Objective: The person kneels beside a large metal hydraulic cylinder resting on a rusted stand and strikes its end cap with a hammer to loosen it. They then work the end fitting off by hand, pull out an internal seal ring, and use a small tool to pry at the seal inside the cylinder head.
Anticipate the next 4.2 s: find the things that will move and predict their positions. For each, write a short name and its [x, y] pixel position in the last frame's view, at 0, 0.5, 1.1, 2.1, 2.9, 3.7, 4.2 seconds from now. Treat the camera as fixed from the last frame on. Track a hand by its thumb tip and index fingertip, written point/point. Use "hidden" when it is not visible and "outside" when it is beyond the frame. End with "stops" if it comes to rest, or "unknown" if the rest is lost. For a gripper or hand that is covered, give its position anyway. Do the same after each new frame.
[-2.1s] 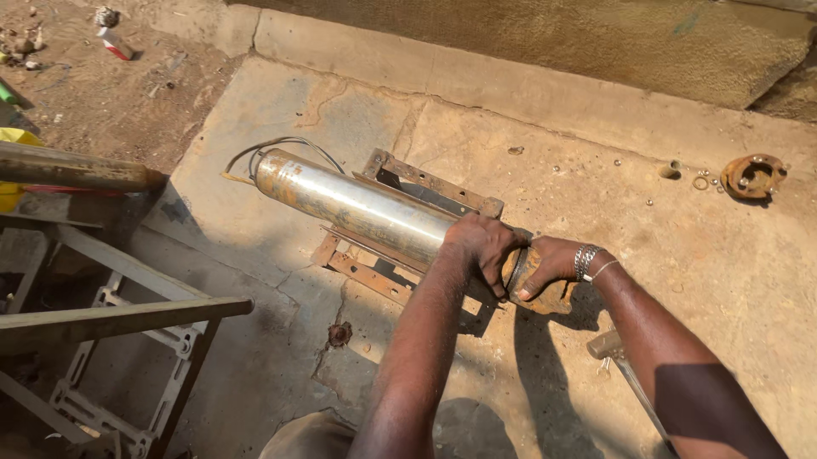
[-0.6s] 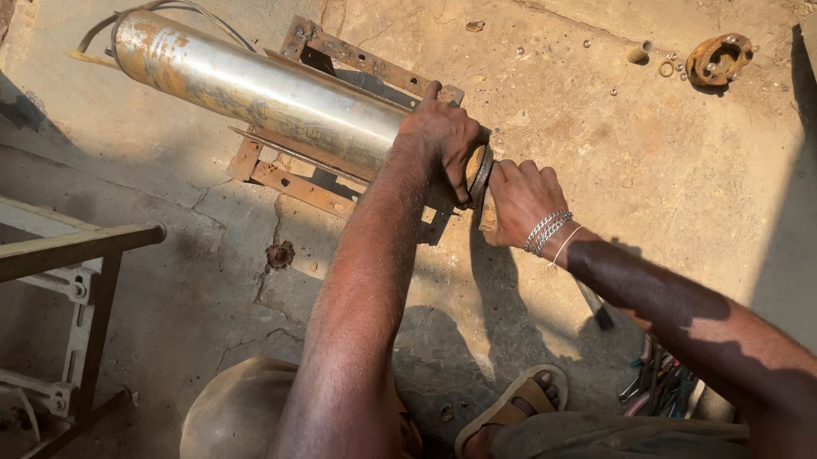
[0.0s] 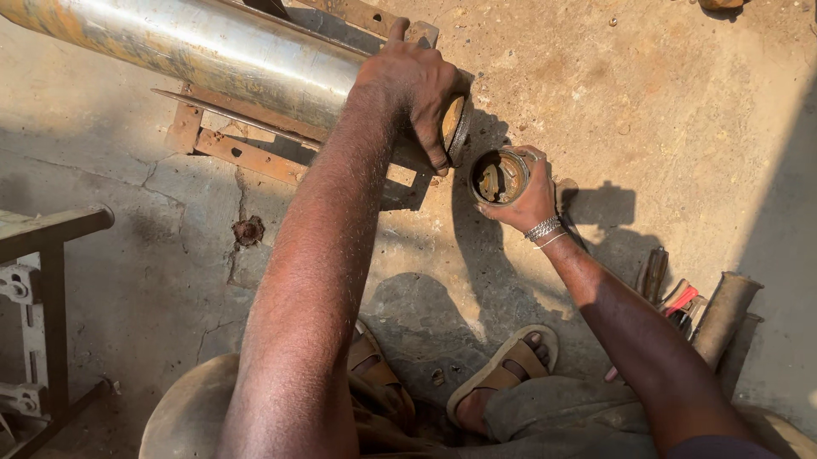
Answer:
large steel cylinder with rust patches: [230, 54] [241, 64] [249, 69] [246, 64] stops
segmented round metal thrust bearing: [499, 180] [494, 170] hidden [551, 119] [531, 83] [542, 81] [548, 82]
left hand: [432, 179]/[437, 95] [423, 187]/[449, 98] [400, 187]/[429, 97] [410, 189]/[433, 98] [419, 188]/[441, 96] stops
right hand: [482, 203]/[521, 149] [478, 185]/[498, 155] [466, 187]/[478, 180] [594, 115]/[541, 90] [556, 92]/[555, 49] [557, 94]/[567, 55] [560, 92]/[572, 61]

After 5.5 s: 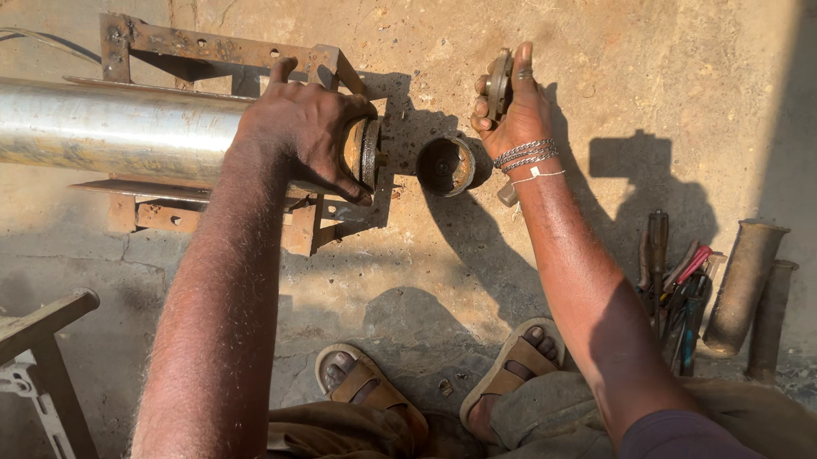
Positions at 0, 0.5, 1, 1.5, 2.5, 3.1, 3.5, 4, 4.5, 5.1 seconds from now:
large steel cylinder with rust patches: [153, 135] [149, 133] [138, 133] [159, 138] [194, 131] [179, 127] [182, 137] [187, 168] [188, 151] [199, 127]
rusty cup-shaped end cap: [448, 166] [448, 166] [448, 166] [437, 160] [494, 133] hidden hidden hidden hidden hidden
segmented round metal thrust bearing: [499, 84] [586, 37] hidden hidden hidden hidden hidden hidden hidden hidden
dark seal ring disc: hidden hidden hidden hidden hidden hidden [373, 178] [378, 195] [400, 171] [427, 156]
left hand: [362, 212]/[369, 106] [358, 215]/[364, 115] [358, 214]/[361, 113] [388, 150]/[363, 97] [377, 144]/[350, 117] [371, 137]/[344, 113] [334, 111]/[322, 80] outside outside outside
right hand: [528, 51]/[495, 66] [610, 55]/[608, 46] [500, 86]/[494, 75] [400, 192]/[425, 124] [458, 164]/[521, 119] [608, 23]/outside [386, 216]/[410, 168] [343, 227]/[385, 156] [373, 204]/[401, 149] [394, 182]/[425, 132]

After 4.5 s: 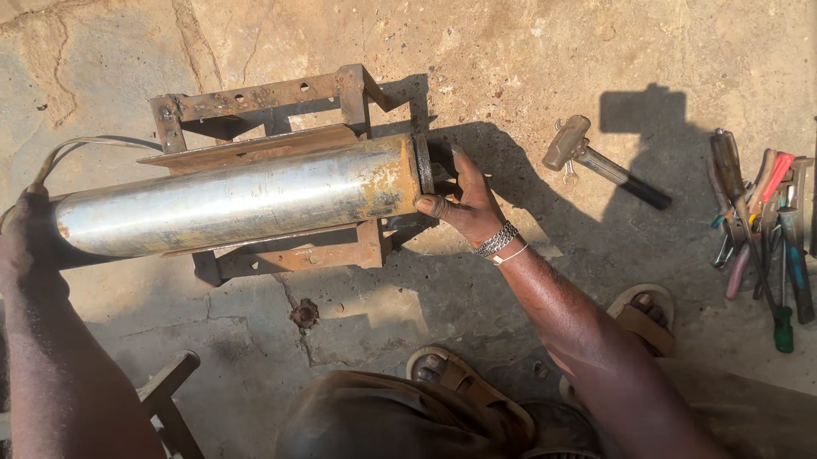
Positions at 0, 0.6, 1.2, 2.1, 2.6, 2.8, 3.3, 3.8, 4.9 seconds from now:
large steel cylinder with rust patches: [240, 203] [244, 178] [229, 196] [227, 202] [221, 201] [221, 199] [209, 201] [225, 203] [230, 206]
dark seal ring disc: [437, 166] [458, 144] [432, 156] [531, 153] [497, 176] [504, 199] hidden hidden hidden
left hand: [35, 189]/[47, 198] [50, 175]/[42, 204] [236, 139]/[221, 134] [220, 159]/[210, 150] [228, 150]/[224, 149] [227, 150]/[222, 144] [229, 152]/[225, 152] [219, 165]/[223, 165] [219, 167]/[221, 167]
right hand: [421, 203]/[431, 145] [435, 176]/[449, 122] [427, 181]/[416, 127] [582, 162]/[530, 108] [495, 162]/[489, 160] [501, 189]/[494, 188] [582, 83]/[592, 51] [425, 186]/[427, 164] [421, 169]/[422, 168]

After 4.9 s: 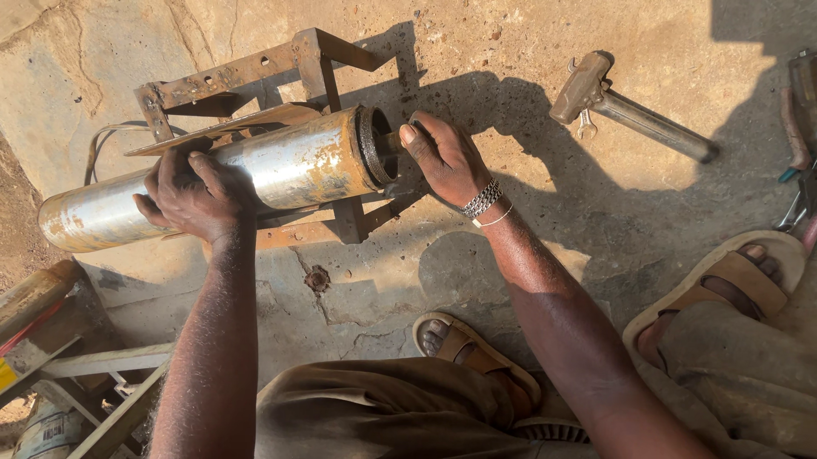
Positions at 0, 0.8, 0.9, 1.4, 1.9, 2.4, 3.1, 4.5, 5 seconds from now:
left hand: [200, 149]/[208, 147] [192, 146]/[204, 142] [190, 146]/[205, 144] [190, 139]/[195, 132] stops
right hand: [404, 132]/[414, 128] [394, 126]/[404, 109] [392, 123]/[401, 109] [412, 109]/[408, 130] [413, 154]/[414, 154] [538, 46]/[500, 37] outside outside outside

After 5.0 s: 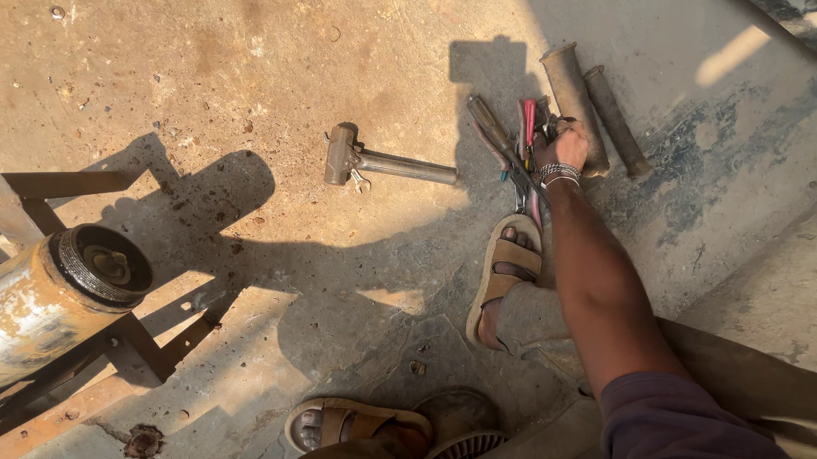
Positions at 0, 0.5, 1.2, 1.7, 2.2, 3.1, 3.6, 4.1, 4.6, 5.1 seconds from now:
L-shaped hex key: hidden hidden hidden [232, 208] [187, 287] [210, 268] [211, 299] [202, 310] [216, 289] [220, 257]
right hand: [539, 129]/[558, 118] [541, 117]/[555, 116] [506, 80]/[512, 72] [237, 201]/[235, 199] [187, 276]/[192, 274] [213, 247]/[210, 249] [185, 265]/[194, 268] [180, 275]/[193, 278] [190, 258]/[196, 245] [176, 286]/[185, 196]

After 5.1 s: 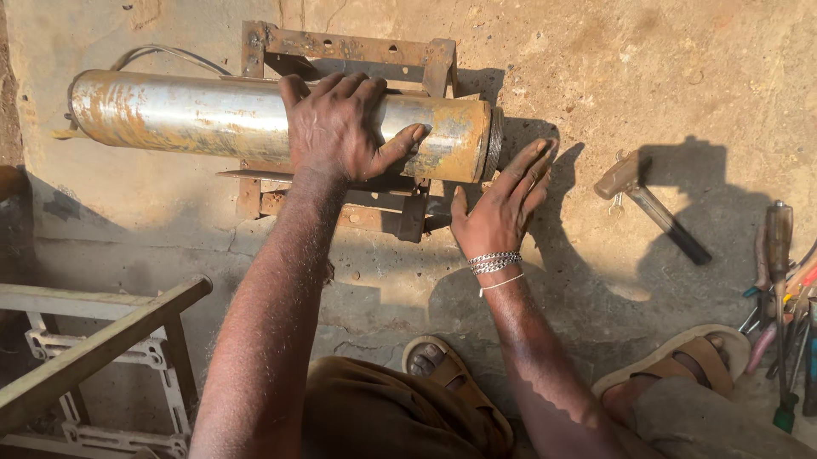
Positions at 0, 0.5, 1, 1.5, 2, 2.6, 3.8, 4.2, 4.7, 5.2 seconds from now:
L-shaped hex key: [482, 193] [486, 175] [492, 162] [500, 145] [511, 120] [492, 176] [490, 185] [488, 183] [492, 185] [497, 191]
left hand: [424, 134]/[373, 86] [422, 125]/[372, 80] [427, 121]/[379, 79] [417, 134]/[372, 86] [404, 151]/[363, 98] [407, 134]/[364, 83] [397, 132]/[361, 83] [392, 130]/[362, 86] [386, 131]/[356, 88] [385, 132]/[357, 92]
right hand: [456, 192]/[544, 137] [476, 176]/[493, 187] [488, 166]/[492, 170] [552, 155]/[537, 145] [611, 51]/outside [493, 165]/[528, 144] [513, 200]/[481, 171] [520, 193]/[491, 164] [517, 186]/[492, 162] [511, 210]/[474, 189]

